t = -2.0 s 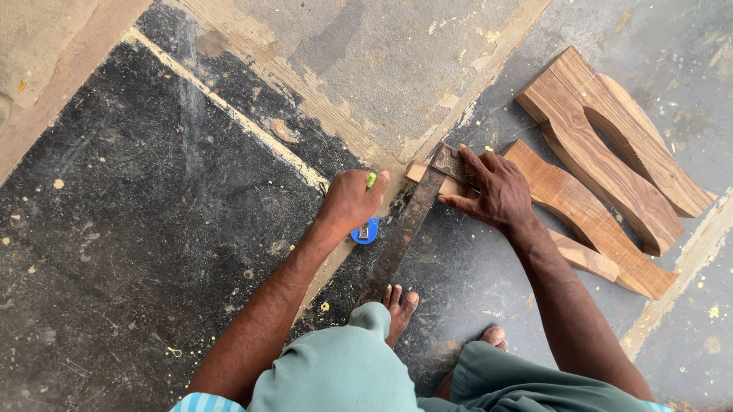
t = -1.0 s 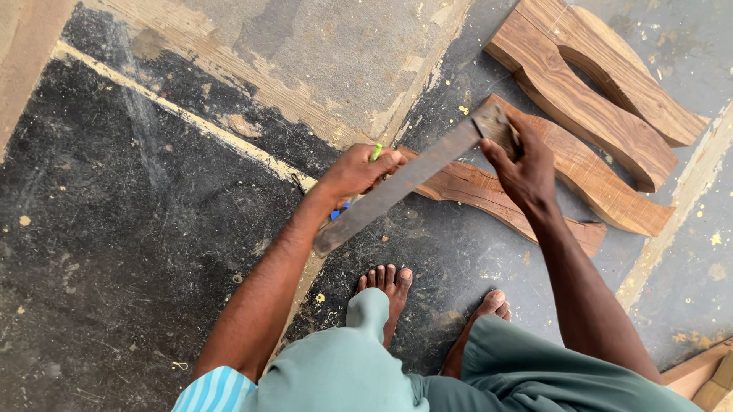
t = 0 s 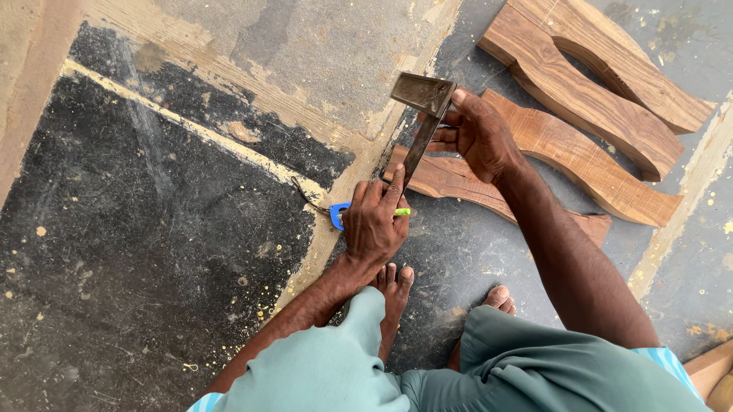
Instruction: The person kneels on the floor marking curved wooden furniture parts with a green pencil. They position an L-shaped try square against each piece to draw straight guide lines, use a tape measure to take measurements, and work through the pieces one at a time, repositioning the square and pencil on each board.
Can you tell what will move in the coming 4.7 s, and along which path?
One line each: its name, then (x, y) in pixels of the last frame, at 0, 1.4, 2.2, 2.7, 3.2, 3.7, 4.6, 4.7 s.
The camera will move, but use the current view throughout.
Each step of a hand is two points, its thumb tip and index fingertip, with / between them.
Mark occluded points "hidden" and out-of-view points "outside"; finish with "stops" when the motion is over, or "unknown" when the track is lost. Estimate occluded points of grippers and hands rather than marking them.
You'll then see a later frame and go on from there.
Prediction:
metal L-shaped try square: (423, 135) (409, 161) (376, 152) hidden hidden hidden hidden (413, 145)
green pencil: (400, 212) (392, 225) (515, 217) (469, 195) (472, 192) (450, 182) (483, 211) (471, 216)
left hand: (399, 201)/(395, 168) (412, 219)/(412, 224) (373, 209)/(379, 209) unknown
right hand: (458, 96)/(436, 92) (412, 253)/(415, 242) (474, 217)/(467, 211) (442, 190)/(439, 184) (445, 187)/(441, 182) (422, 177)/(420, 171) (443, 196)/(441, 176) (440, 233)/(445, 188)

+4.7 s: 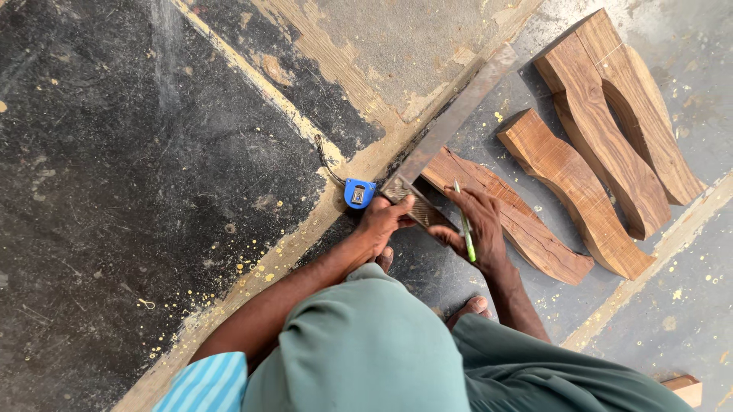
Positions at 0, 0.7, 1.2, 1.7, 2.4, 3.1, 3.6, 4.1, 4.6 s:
metal L-shaped try square: (431, 142) (453, 141) (453, 139) (452, 141) (469, 125) (435, 171) (448, 140) (441, 142) (442, 143)
green pencil: (466, 227) (469, 229) (463, 232) (482, 230) (442, 145) (444, 133) (466, 232) (444, 237) (446, 236)
left hand: (412, 197)/(417, 200) (437, 195)/(438, 196) (431, 192)/(432, 192) (430, 189)/(430, 189) (434, 197)/(432, 196) (432, 195)/(429, 197) (419, 191)/(418, 191) (407, 192)/(407, 190) (409, 190)/(408, 190)
right hand: (432, 235)/(450, 193) (440, 232)/(454, 200) (437, 234)/(449, 204) (456, 221)/(459, 196) (420, 167)/(420, 165) (429, 149)/(429, 149) (449, 250)/(459, 214) (433, 245)/(439, 223) (434, 245)/(440, 221)

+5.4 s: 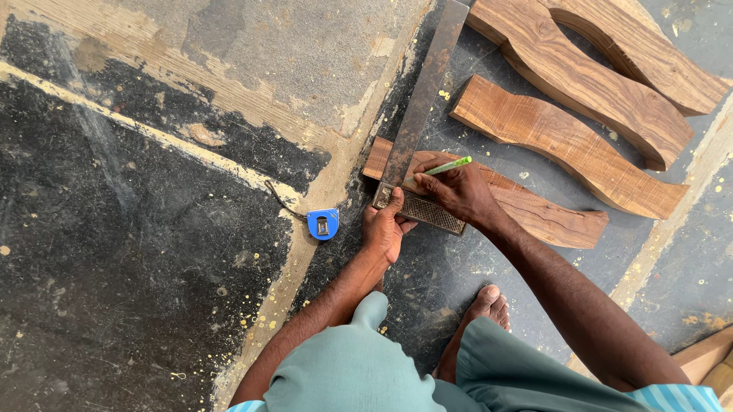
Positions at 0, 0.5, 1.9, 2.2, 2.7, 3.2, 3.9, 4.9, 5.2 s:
metal L-shaped try square: (408, 136) (408, 136) (195, 161) (231, 158) (231, 158) (231, 158) (188, 162) (467, 211) (498, 253)
green pencil: (444, 167) (439, 182) (557, 237) (539, 264) (533, 334) (552, 313) (610, 345) (632, 367) (536, 319)
curved wooden leg with dark crack: (490, 192) (490, 192) (458, 189) (445, 199) (443, 238) (462, 223) (482, 215) stops
left hand: (399, 188)/(401, 189) (400, 188)/(401, 189) (184, 190)/(176, 196) (272, 187)/(229, 148) (367, 224)/(383, 209) (369, 214)/(400, 186) (220, 231)/(177, 226) (421, 172)/(472, 141) (460, 236)/(505, 220)
right hand: (419, 179)/(416, 176) (418, 181)/(426, 173) (549, 251)/(561, 222) (531, 258)/(540, 258) (519, 317)/(528, 309) (536, 290)/(538, 279) (607, 325)/(595, 311) (644, 356)/(604, 322) (521, 297)/(521, 282)

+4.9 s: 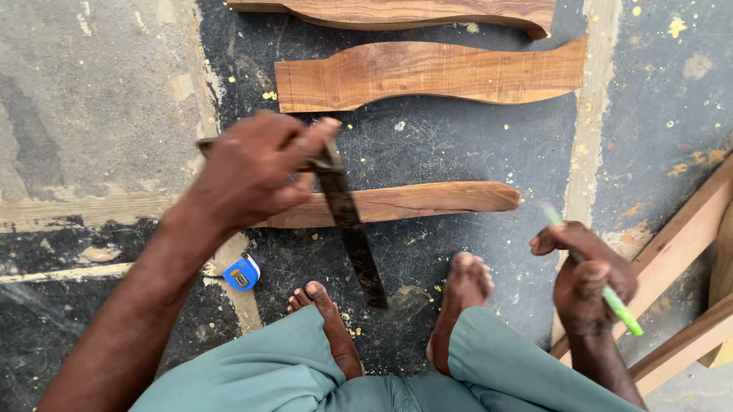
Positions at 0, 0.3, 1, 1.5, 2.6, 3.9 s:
metal L-shaped try square: (341, 206) (409, 220) (416, 235) (420, 234) (422, 230) (435, 231)
green pencil: (592, 272) (491, 257) (477, 258) (473, 258) (480, 259) (517, 277)
left hand: (301, 179)/(321, 128) (388, 209)/(418, 173) (397, 230)/(418, 207) (401, 233)/(422, 206) (397, 226)/(419, 203) (407, 230)/(436, 196)
right hand: (595, 259)/(555, 232) (469, 241)/(465, 226) (448, 239)/(447, 225) (446, 239)/(445, 224) (459, 238)/(460, 223) (480, 256)/(477, 237)

